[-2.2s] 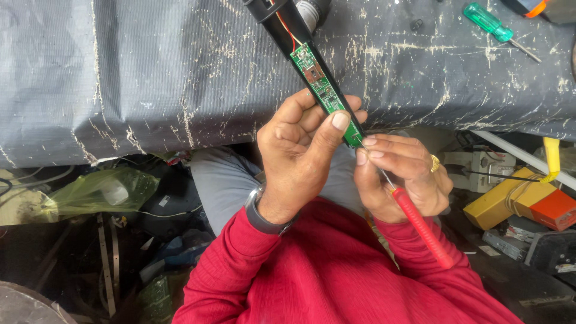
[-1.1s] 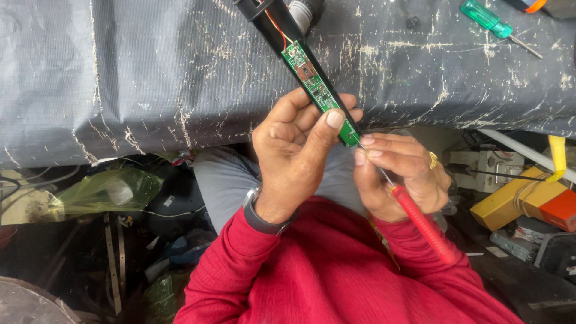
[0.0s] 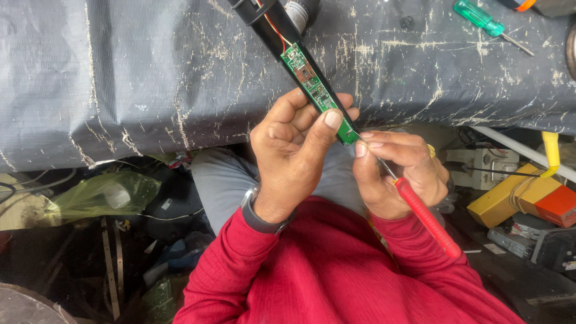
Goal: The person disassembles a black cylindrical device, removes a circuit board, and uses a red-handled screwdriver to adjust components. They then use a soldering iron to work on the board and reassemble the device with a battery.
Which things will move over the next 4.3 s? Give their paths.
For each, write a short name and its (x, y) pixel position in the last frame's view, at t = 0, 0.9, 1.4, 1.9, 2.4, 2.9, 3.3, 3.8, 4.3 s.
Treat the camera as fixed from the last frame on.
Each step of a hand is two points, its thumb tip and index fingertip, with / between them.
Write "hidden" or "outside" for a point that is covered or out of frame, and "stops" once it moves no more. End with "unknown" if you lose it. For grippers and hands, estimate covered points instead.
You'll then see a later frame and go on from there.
red-handled blade tool: (417, 205) (367, 167) (360, 202) (434, 196) (395, 214) (383, 221) (381, 229) (383, 236) (387, 243)
right hand: (361, 140)/(378, 145) (339, 139)/(356, 131) (335, 152)/(355, 150) (390, 150)/(411, 135) (365, 163)/(381, 165) (350, 160)/(363, 164) (348, 160)/(360, 160) (349, 163)/(360, 165) (353, 168)/(365, 169)

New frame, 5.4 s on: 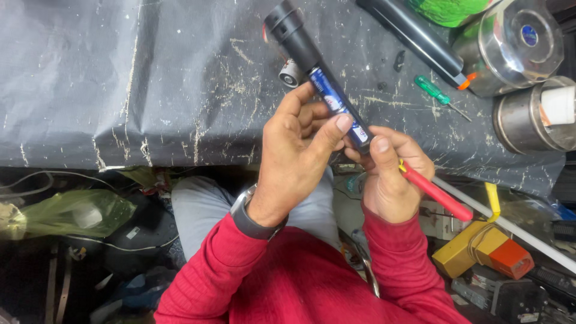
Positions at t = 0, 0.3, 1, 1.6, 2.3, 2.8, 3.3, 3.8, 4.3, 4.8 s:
black cylindrical device with green circuit board: (320, 76) (325, 53) (326, 45) (315, 42) (320, 45) (317, 40) (313, 67) (288, 84) (295, 73) (291, 68)
red-handled blade tool: (423, 184) (431, 164) (376, 130) (359, 133) (385, 71) (448, 72) (433, 92) (396, 122) (353, 118) (355, 123)
blue battery: (355, 130) (351, 108) (343, 98) (336, 90) (370, 70) (348, 50) stops
left hand: (344, 118)/(327, 85) (342, 62)/(338, 57) (338, 72)/(331, 31) (323, 62)/(319, 22) (327, 62)/(315, 20) (339, 78)/(308, 6) (301, 91)/(317, 83) (285, 104)/(281, 99) (289, 104)/(277, 101) (292, 100)/(282, 96)
right hand: (382, 140)/(373, 130) (379, 123)/(373, 112) (336, 89)/(358, 60) (324, 104)/(341, 77) (369, 28)/(396, 29) (423, 31)/(405, 14) (373, 68)/(373, 44) (332, 105)/(337, 89) (305, 89)/(316, 85) (306, 84)/(320, 84)

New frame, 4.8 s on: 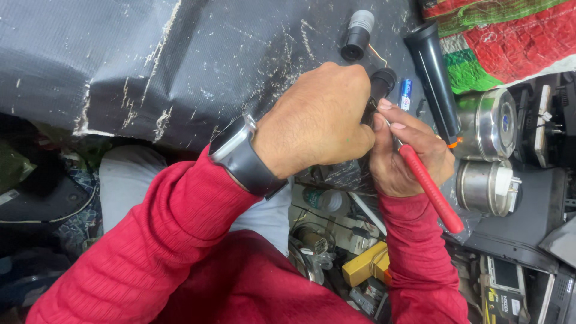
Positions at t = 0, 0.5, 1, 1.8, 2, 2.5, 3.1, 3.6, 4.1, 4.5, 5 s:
black cylindrical device with green circuit board: (375, 94) (380, 85) (383, 88) (389, 129) (396, 118) (504, 69) (482, 77) (488, 87) (489, 102) (490, 101) (487, 108)
red-handled blade tool: (422, 176) (407, 180) (404, 191) (437, 181) (444, 172) (483, 173) (521, 152) (506, 172) (488, 187) (472, 195) (484, 199)
left hand: (362, 126)/(347, 116) (370, 123)/(357, 114) (363, 127)/(353, 115) (367, 128)/(365, 110) (378, 105)/(384, 77) (528, 89)/(530, 21) (476, 108)/(477, 62) (471, 118)/(476, 75) (464, 125)/(471, 86) (461, 125)/(470, 86) (453, 131)/(473, 91)
right hand: (374, 113)/(402, 124) (368, 115)/(395, 127) (380, 126)/(392, 133) (393, 118)/(420, 128) (400, 115)/(425, 122) (447, 120)/(467, 119) (448, 120)/(468, 125) (439, 124)/(454, 124) (434, 127)/(460, 131) (425, 130)/(448, 133) (433, 131)/(456, 139)

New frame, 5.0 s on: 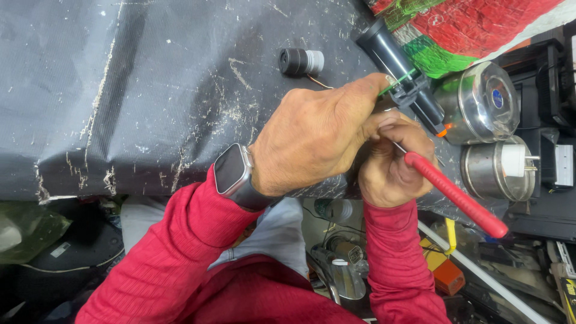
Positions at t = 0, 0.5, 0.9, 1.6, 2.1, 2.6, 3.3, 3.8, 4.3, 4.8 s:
black cylindrical device with green circuit board: (403, 93) (401, 96) (396, 100) (398, 103) (390, 103) (395, 107) (397, 115) (397, 112) (391, 112) (398, 118)
red-handled blade tool: (445, 185) (428, 190) (432, 195) (431, 190) (433, 185) (428, 189) (461, 166) (459, 163) (443, 174) (471, 146)
left hand: (381, 123)/(380, 80) (382, 125)/(377, 88) (384, 125)/(380, 86) (384, 129)/(375, 94) (384, 127)/(383, 92) (384, 131)/(385, 91) (380, 134)/(389, 97) (383, 131)/(389, 94) (377, 132)/(390, 91) (382, 134)/(393, 99)
right hand: (379, 122)/(398, 127) (377, 125)/(389, 131) (382, 122)/(389, 127) (372, 122)/(386, 130) (372, 123)/(385, 130) (370, 124)/(384, 132) (374, 125)/(394, 121) (373, 126)/(393, 119) (371, 130)/(390, 125) (373, 123)/(393, 112)

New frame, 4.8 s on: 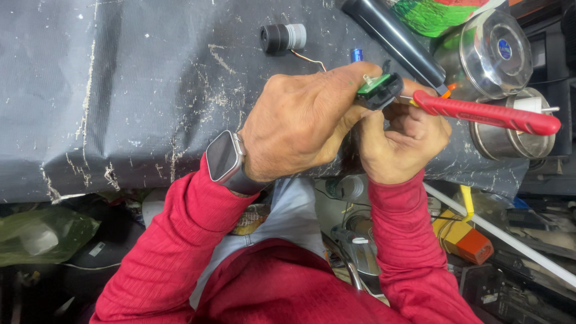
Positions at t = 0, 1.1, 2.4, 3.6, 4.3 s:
black cylindrical device with green circuit board: (378, 92) (374, 84) (373, 88) (365, 83) (366, 80)
red-handled blade tool: (472, 111) (433, 149) (445, 143) (451, 124) (450, 147)
left hand: (365, 111)/(369, 72) (367, 107)/(367, 72) (365, 109)/(365, 72) (363, 107)/(362, 66) (358, 107)/(355, 66)
right hand: (366, 100)/(385, 86) (367, 103)/(375, 94) (363, 102)/(375, 99) (365, 101)/(375, 95) (364, 105)/(379, 104)

